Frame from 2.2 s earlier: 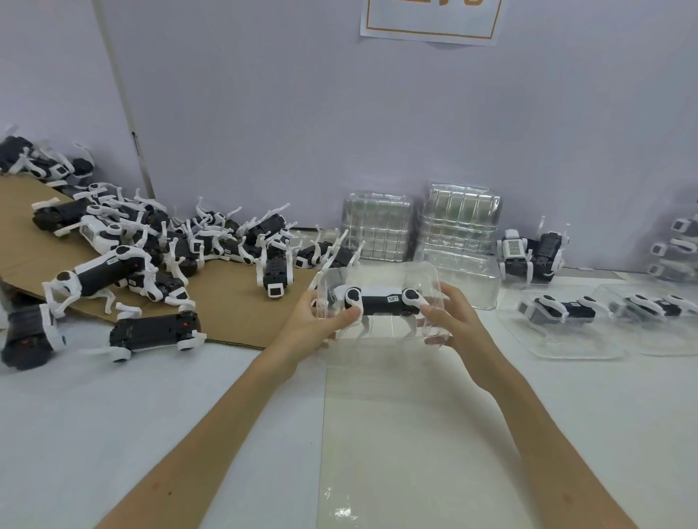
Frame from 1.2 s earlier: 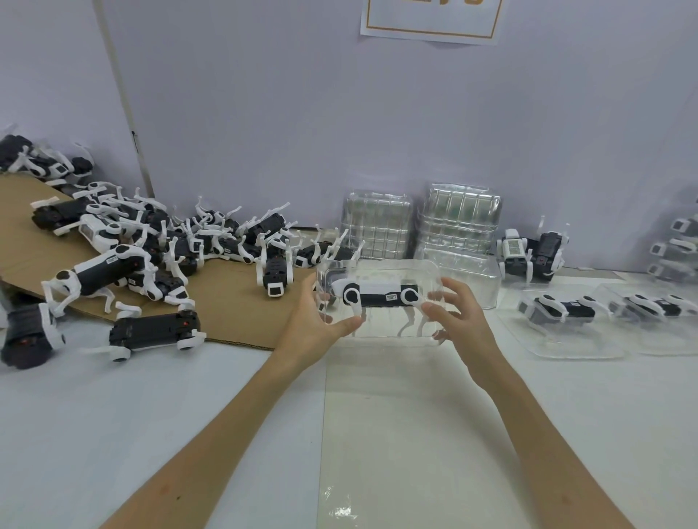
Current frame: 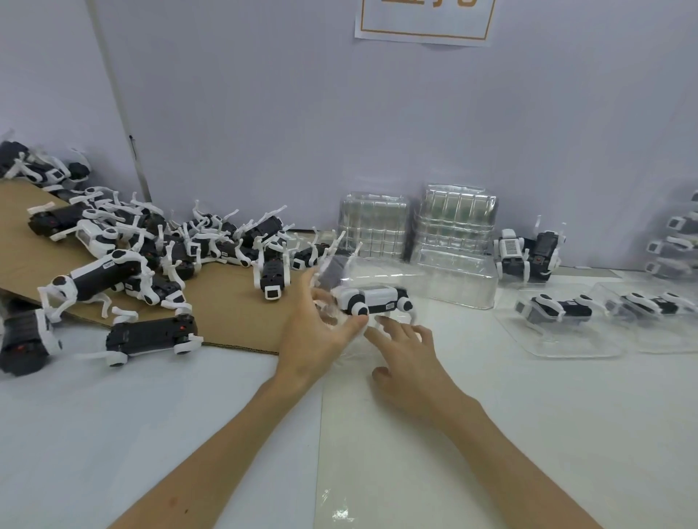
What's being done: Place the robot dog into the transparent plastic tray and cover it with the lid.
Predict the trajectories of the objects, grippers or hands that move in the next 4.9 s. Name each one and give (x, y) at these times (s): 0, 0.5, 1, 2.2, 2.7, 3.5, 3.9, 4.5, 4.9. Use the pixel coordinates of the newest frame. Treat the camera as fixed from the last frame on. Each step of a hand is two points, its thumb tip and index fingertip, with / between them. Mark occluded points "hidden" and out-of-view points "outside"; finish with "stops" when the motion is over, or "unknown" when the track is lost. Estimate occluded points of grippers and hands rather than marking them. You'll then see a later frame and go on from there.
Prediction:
black and white robot dog: (374, 301) (375, 299) (373, 301) (374, 314) (381, 317) (439, 324) (485, 310) (483, 308) (507, 304)
transparent plastic tray: (373, 308) (374, 307) (372, 309) (374, 329) (377, 336) (447, 342) (482, 331) (487, 328) (511, 325)
left hand: (369, 314)/(322, 264) (368, 312)/(318, 264) (367, 315)/(322, 267) (332, 293)/(320, 288) (316, 299)/(320, 288) (364, 317)/(378, 309) (363, 320)/(375, 319) (360, 329)/(372, 333) (365, 333)/(376, 336)
right hand: (379, 364)/(358, 320) (378, 358)/(363, 324) (378, 364)/(359, 324) (379, 346)/(375, 322) (408, 322)/(392, 308) (377, 334)/(365, 316) (435, 319)/(423, 302) (404, 341)/(405, 302) (427, 324)/(447, 290)

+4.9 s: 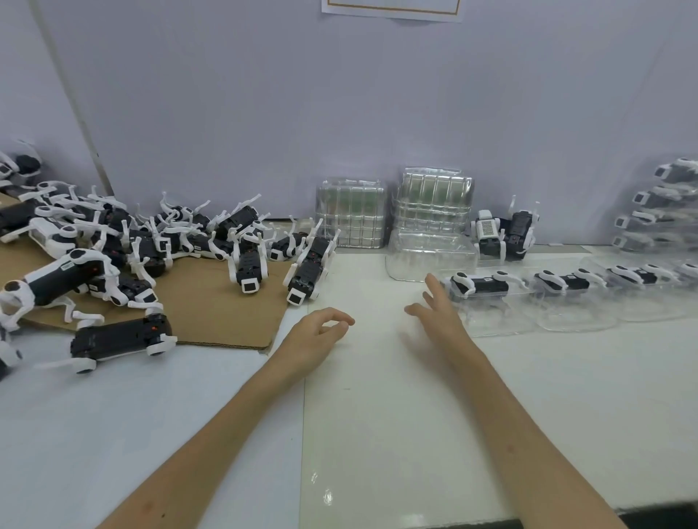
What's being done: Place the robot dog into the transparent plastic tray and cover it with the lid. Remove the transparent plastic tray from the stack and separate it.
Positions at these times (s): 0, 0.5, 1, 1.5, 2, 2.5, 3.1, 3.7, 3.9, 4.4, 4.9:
black and white robot dog: (483, 286) (499, 286) (493, 286) stops
transparent plastic tray: (487, 305) (504, 305) (495, 305) stops
transparent plastic tray: (432, 256) (432, 256) (419, 256) (363, 244) (365, 286) (364, 288) (358, 289) (350, 289) (350, 290) stops
transparent plastic tray: hidden hidden (421, 257) (367, 245) (370, 286) stops
transparent plastic tray: hidden hidden (421, 257) (367, 245) (369, 286) (367, 288) (362, 289) (356, 288) (356, 289) stops
left hand: (345, 321)/(356, 325) (350, 336)/(360, 333) (359, 348)/(365, 343) (356, 323)/(356, 310) (345, 290)/(366, 290) (344, 295)/(368, 298) (348, 296)/(370, 299) (352, 304)/(371, 308) (355, 308)/(373, 309) (347, 309)/(366, 309) (344, 317)/(365, 301)
right hand: (408, 308)/(426, 273) (422, 308)/(436, 276) (423, 264)/(418, 253) (372, 237)/(370, 222) (381, 273)/(371, 273) (383, 273)/(365, 274) (376, 277)/(365, 271) (344, 312)/(395, 242) (352, 318)/(396, 243) (341, 312)/(399, 239) (346, 317)/(392, 241)

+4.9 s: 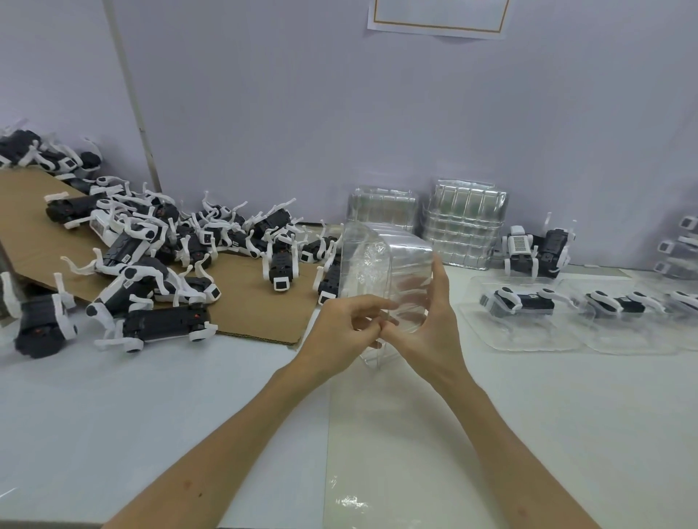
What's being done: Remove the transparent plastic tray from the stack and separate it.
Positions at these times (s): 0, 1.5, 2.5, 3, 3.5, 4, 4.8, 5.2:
transparent plastic tray: (380, 291) (306, 243) (378, 287) (383, 285) (383, 287) (369, 284) (377, 281) (322, 271)
transparent plastic tray: (398, 291) (415, 300) (408, 266) stops
transparent plastic tray: (383, 291) (306, 243) (379, 287) (384, 285) (389, 287) (385, 284) (411, 278) (429, 245)
left hand: (373, 320)/(396, 305) (287, 255)/(295, 249) (368, 303)/(378, 300) (381, 311)/(393, 309) (383, 318)/(386, 320) (387, 311)/(360, 319) (356, 285)/(372, 298) (295, 279)/(302, 289)
right hand: (376, 319)/(427, 248) (408, 337)/(404, 276) (379, 307)/(393, 302) (383, 306)/(392, 294) (374, 314)/(391, 308) (383, 302)/(389, 286) (402, 292)/(413, 275) (431, 291)/(435, 267)

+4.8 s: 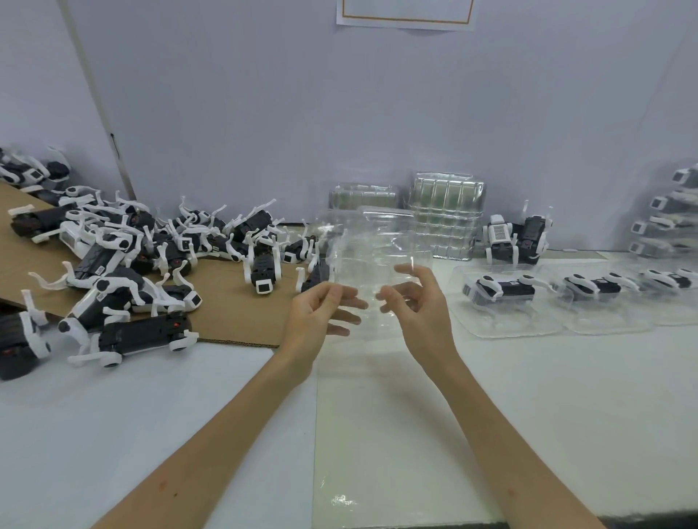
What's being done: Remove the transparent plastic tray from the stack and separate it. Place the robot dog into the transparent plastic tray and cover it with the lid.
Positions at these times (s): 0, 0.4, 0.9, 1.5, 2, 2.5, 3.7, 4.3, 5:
transparent plastic tray: (354, 278) (298, 271) (295, 278) (338, 268) (393, 337) stops
transparent plastic tray: (390, 273) (407, 239) (394, 239) (389, 247) stops
black and white robot dog: (317, 272) (317, 272) (317, 272) (317, 272) (317, 272) (319, 275) (402, 231) (394, 272) (385, 305)
left hand: (337, 283)/(353, 295) (274, 280)/(281, 290) (267, 290)/(272, 300) (300, 295)/(309, 301) (321, 317)/(322, 288) (306, 271)/(304, 259) (352, 237)/(356, 236) (338, 306)/(347, 279) (346, 294)/(358, 286)
right hand: (383, 287)/(392, 270) (412, 284)/(414, 261) (411, 239)/(411, 210) (379, 283)/(376, 265) (424, 291)/(415, 303) (421, 294)/(410, 304) (409, 257)/(431, 229) (418, 270)/(426, 292) (399, 298)/(406, 302)

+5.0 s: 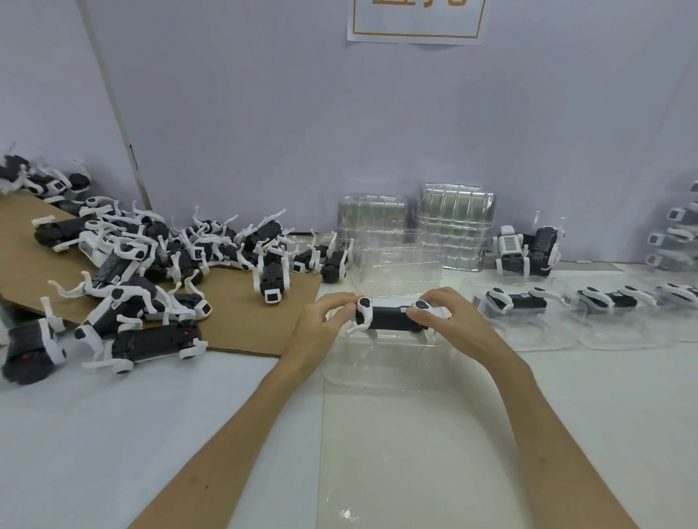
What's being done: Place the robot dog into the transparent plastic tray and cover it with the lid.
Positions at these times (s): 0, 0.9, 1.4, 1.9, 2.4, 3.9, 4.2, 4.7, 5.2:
transparent plastic tray: (388, 346) (389, 345) (389, 345) (388, 344) (386, 304) (376, 300) (364, 301) (375, 303) (383, 322)
black and white robot dog: (393, 317) (391, 323) (392, 323) (390, 324) (386, 302) (375, 299) (362, 295) (373, 292) (380, 306)
left hand: (353, 305)/(365, 297) (358, 315)/(341, 294) (355, 334)/(341, 296) (361, 321)/(343, 301) (366, 312)/(338, 269) (358, 309)/(326, 282) (350, 305)/(308, 278) (363, 308)/(318, 269) (336, 295)/(325, 284)
right hand: (407, 309)/(413, 314) (417, 291)/(417, 301) (429, 291)/(423, 312) (420, 308)/(416, 311) (418, 296)/(422, 265) (408, 294)/(424, 275) (379, 325)/(361, 299) (363, 342)/(362, 321) (371, 323)/(372, 302)

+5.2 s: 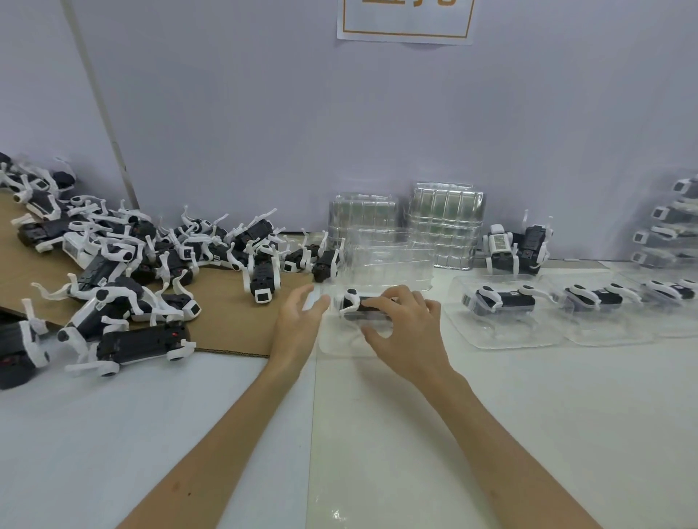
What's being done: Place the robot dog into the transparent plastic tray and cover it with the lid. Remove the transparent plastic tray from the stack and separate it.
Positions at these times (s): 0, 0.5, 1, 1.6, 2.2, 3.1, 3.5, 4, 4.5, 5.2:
black and white robot dog: (506, 298) (506, 298) (506, 298) (523, 296) (581, 293) (597, 292) stops
transparent plastic tray: (509, 317) (509, 317) (509, 317) (526, 316) (585, 313) (602, 312) stops
transparent plastic tray: (373, 321) (409, 322) (416, 321) (437, 315) (501, 311) (511, 310) stops
transparent plastic tray: (388, 268) (388, 268) (388, 268) (388, 268) (388, 268) (388, 268) (388, 268) (379, 271) (374, 257) (385, 292)
transparent plastic tray: (388, 256) (388, 256) (388, 256) (388, 256) (388, 256) (388, 256) (388, 256) (379, 259) (374, 249) (385, 287)
black and white robot dog: (371, 305) (412, 305) (415, 303) (434, 296) (498, 293) (509, 293) stops
left hand: (326, 294)/(316, 283) (351, 318)/(349, 294) (311, 306)/(314, 296) (314, 312)/(321, 299) (316, 313)/(322, 300) (365, 352)/(362, 327) (365, 352)/(362, 327) (363, 353)/(360, 328) (363, 345)/(359, 323) (321, 301)/(327, 300)
right hand: (362, 322)/(362, 301) (374, 313)/(372, 303) (340, 330)/(335, 293) (347, 328)/(381, 288) (409, 304)/(447, 282) (402, 333)/(405, 320) (399, 307)/(401, 298) (389, 266)/(388, 254) (377, 260)/(367, 244) (389, 325)/(359, 305)

